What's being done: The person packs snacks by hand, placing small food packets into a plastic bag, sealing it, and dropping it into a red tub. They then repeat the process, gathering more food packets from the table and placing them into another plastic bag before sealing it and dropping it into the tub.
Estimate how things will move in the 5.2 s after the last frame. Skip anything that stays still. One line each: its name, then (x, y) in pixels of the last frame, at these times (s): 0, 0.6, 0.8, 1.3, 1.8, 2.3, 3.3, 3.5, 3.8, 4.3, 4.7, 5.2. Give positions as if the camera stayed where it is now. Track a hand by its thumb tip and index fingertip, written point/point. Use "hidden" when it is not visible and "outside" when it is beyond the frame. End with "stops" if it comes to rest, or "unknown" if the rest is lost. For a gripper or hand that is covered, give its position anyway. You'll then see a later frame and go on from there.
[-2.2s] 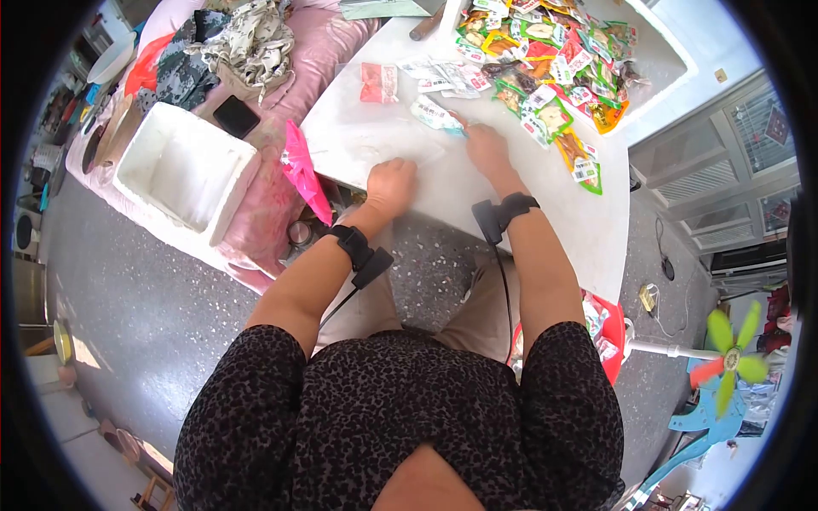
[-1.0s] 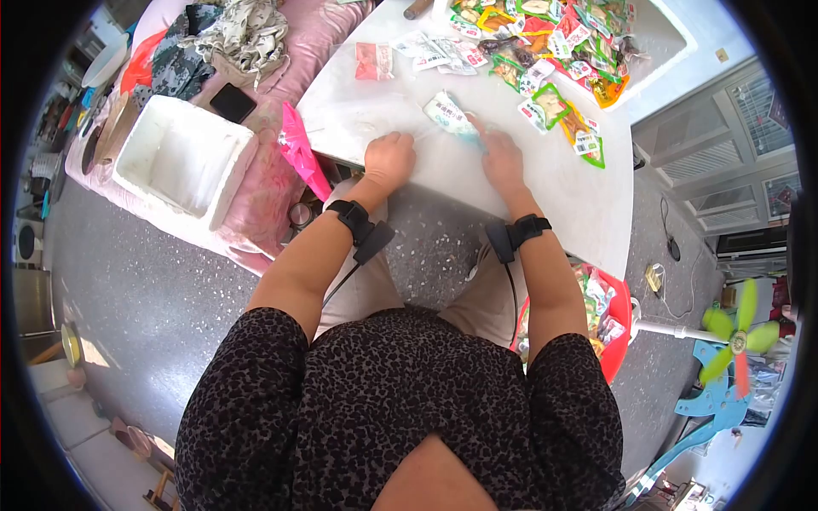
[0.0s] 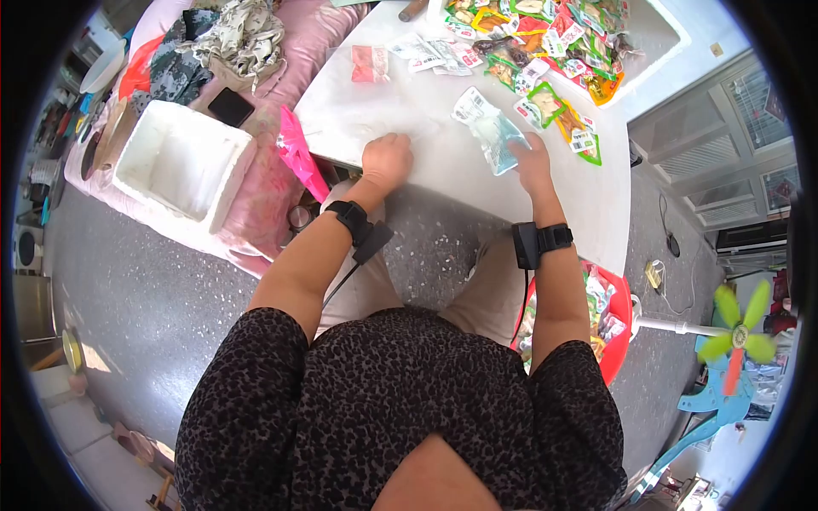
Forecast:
teal and white snack packets: (488, 129) (502, 140) (504, 141) stops
white and purple snack packets: (427, 54) (427, 54) (427, 54) (427, 54) (426, 46) (443, 55) (618, 166) (617, 202) (604, 197) (605, 203) stops
clear packet with dark drumstick: hidden hidden hidden hidden hidden hidden (523, 61) (523, 61) (523, 61) (523, 61) (516, 56) (504, 75)
clear packet with brown drumstick: (484, 47) (484, 47) (484, 47) (484, 47) (484, 47) (484, 47) (484, 47) (484, 47) (484, 47) (484, 47) (484, 47) (444, 56)
dark green snack packet: (504, 70) (504, 70) (504, 70) (504, 70) (504, 70) (504, 70) (504, 70) (504, 70) (504, 70) (504, 70) (504, 70) (480, 81)
right hand: (511, 143)/(511, 139) (531, 157)/(532, 149) (539, 152)/(540, 146) (474, 89)/(481, 69) (434, 66)/(429, 61) (474, 51)/(471, 50) (632, 182)/(633, 181) (612, 217)/(613, 217) (593, 214)/(595, 213) (564, 97)/(568, 96) (527, 66)/(543, 63) (518, 88)/(520, 82)

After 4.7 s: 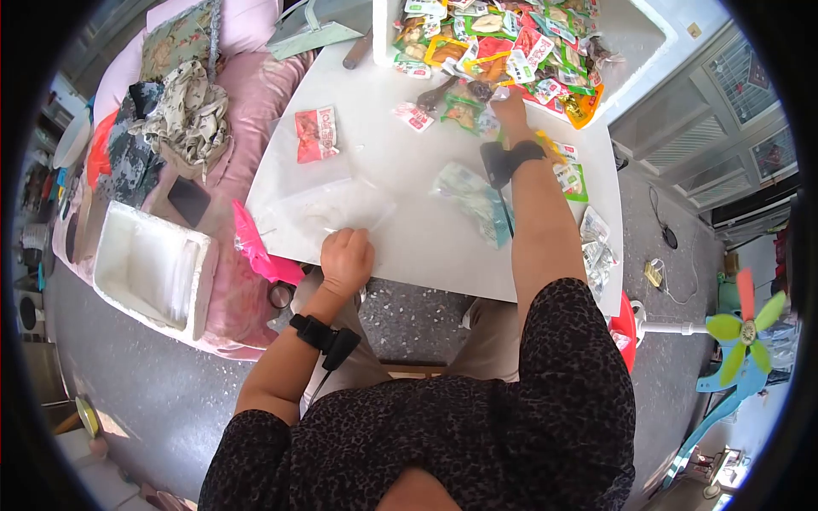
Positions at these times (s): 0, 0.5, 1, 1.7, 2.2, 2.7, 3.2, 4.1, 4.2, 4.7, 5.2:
clear plastic bag: (332, 204) (331, 207) (330, 208) (334, 208) (335, 206) (332, 209) (327, 218) (330, 225) stops
clear packet with dark drumstick: hidden hidden hidden hidden (504, 91) (514, 123) (472, 227) (460, 230) (460, 230) (456, 239) (445, 245)
clear packet with dark drumstick: (479, 91) (466, 123) (454, 148) (413, 190) stops
clear packet with brown drumstick: (431, 100) (393, 117) (377, 132) (359, 139) stops
dark green snack packet: (463, 114) (441, 133) (435, 157) stops
lime green snack packet: hidden hidden hidden hidden hidden (512, 164) (512, 164) (509, 178) (515, 183) stops
orange snack packet: (487, 68) (488, 93) (463, 115) stops
left hand: (366, 243)/(364, 238) (364, 243)/(365, 235) (365, 243)/(365, 238) (367, 243)/(365, 240) (366, 243)/(366, 237) (366, 244)/(365, 239) (368, 246)/(364, 242) (379, 259)/(377, 255) stops
right hand: (494, 100)/(511, 91) (485, 136)/(487, 125) (485, 158)/(488, 145) (511, 116)/(516, 113) (495, 100)/(521, 100) (528, 131)/(535, 114) (513, 234)/(514, 224) (506, 188)/(518, 174) (499, 223)/(515, 208) (427, 290)/(455, 252) (425, 289)/(436, 261)

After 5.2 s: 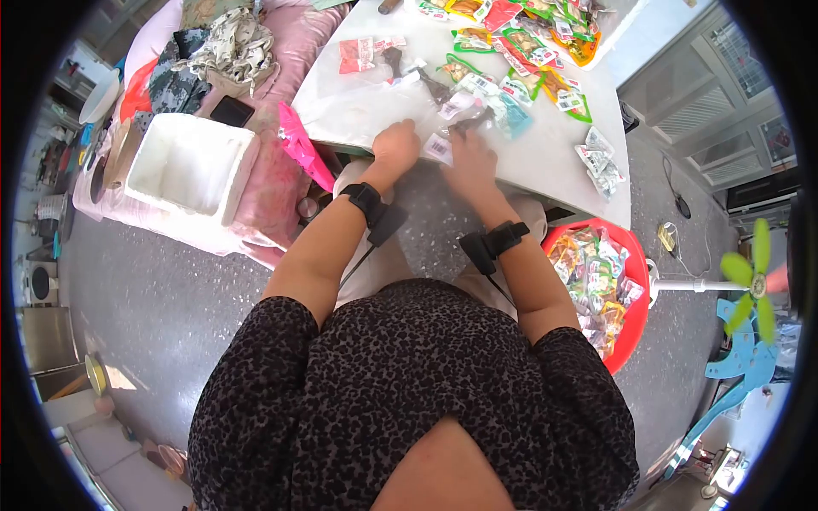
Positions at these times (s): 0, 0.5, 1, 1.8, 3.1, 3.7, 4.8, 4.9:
clear packet with dark drumstick: (465, 126) (493, 133) (477, 139) (471, 138) (481, 134) (468, 139) (420, 114) (400, 124)
left hand: (412, 133)/(407, 133) (417, 136)/(411, 133) (419, 139)/(417, 140) (424, 136)/(418, 135) (420, 128)/(419, 130) (429, 139)/(429, 136) (434, 137)/(433, 133) (438, 139)/(435, 136)
right hand: (448, 164)/(458, 139) (523, 148)/(516, 141) (511, 153)/(505, 144) (502, 153)/(498, 144) (515, 152)/(508, 142) (493, 155)/(487, 147) (438, 133)/(434, 127) (429, 144)/(426, 137)

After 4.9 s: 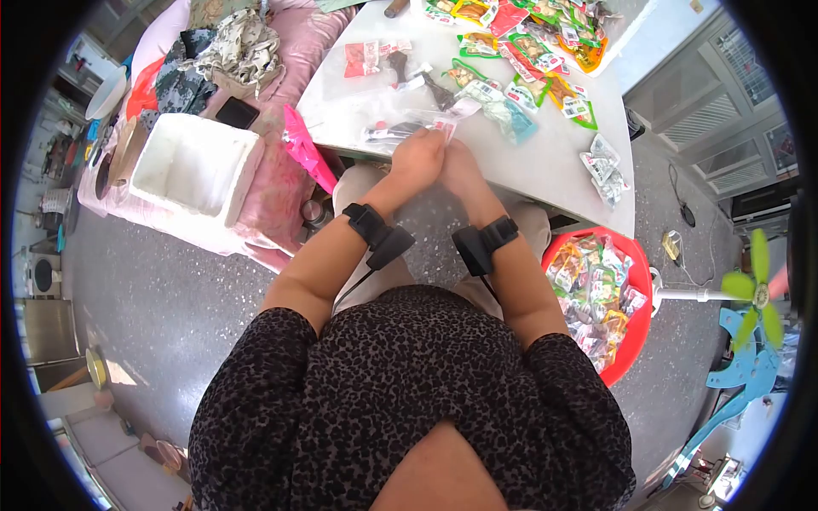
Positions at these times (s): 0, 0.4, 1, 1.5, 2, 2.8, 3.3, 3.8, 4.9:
clear packet with dark drumstick: (404, 129) (390, 122) (379, 124) stops
clear packet with dark drumstick: (442, 96) (442, 96) (440, 94) (495, 112) (488, 142) (486, 133) (494, 153) (469, 164) (482, 168)
right hand: (433, 150)/(429, 143) (425, 141)/(418, 141) (461, 109)/(462, 104) (516, 142)/(514, 131) (510, 173)/(531, 162) (494, 159)/(508, 142) (510, 187)/(512, 182) (492, 188)/(494, 184) (509, 195)/(511, 190)

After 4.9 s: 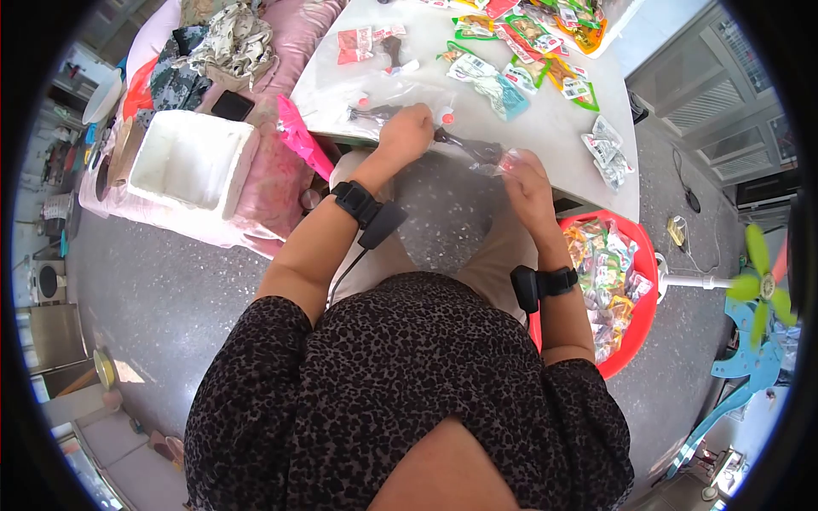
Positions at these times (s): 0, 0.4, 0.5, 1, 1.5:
clear packet with dark drumstick: (478, 149) (444, 119) (429, 115) (398, 102) (390, 102)
right hand: (508, 177)/(510, 172) (465, 139)/(465, 134) (454, 135)/(454, 128) (422, 130)/(428, 124) (434, 66)/(443, 60)

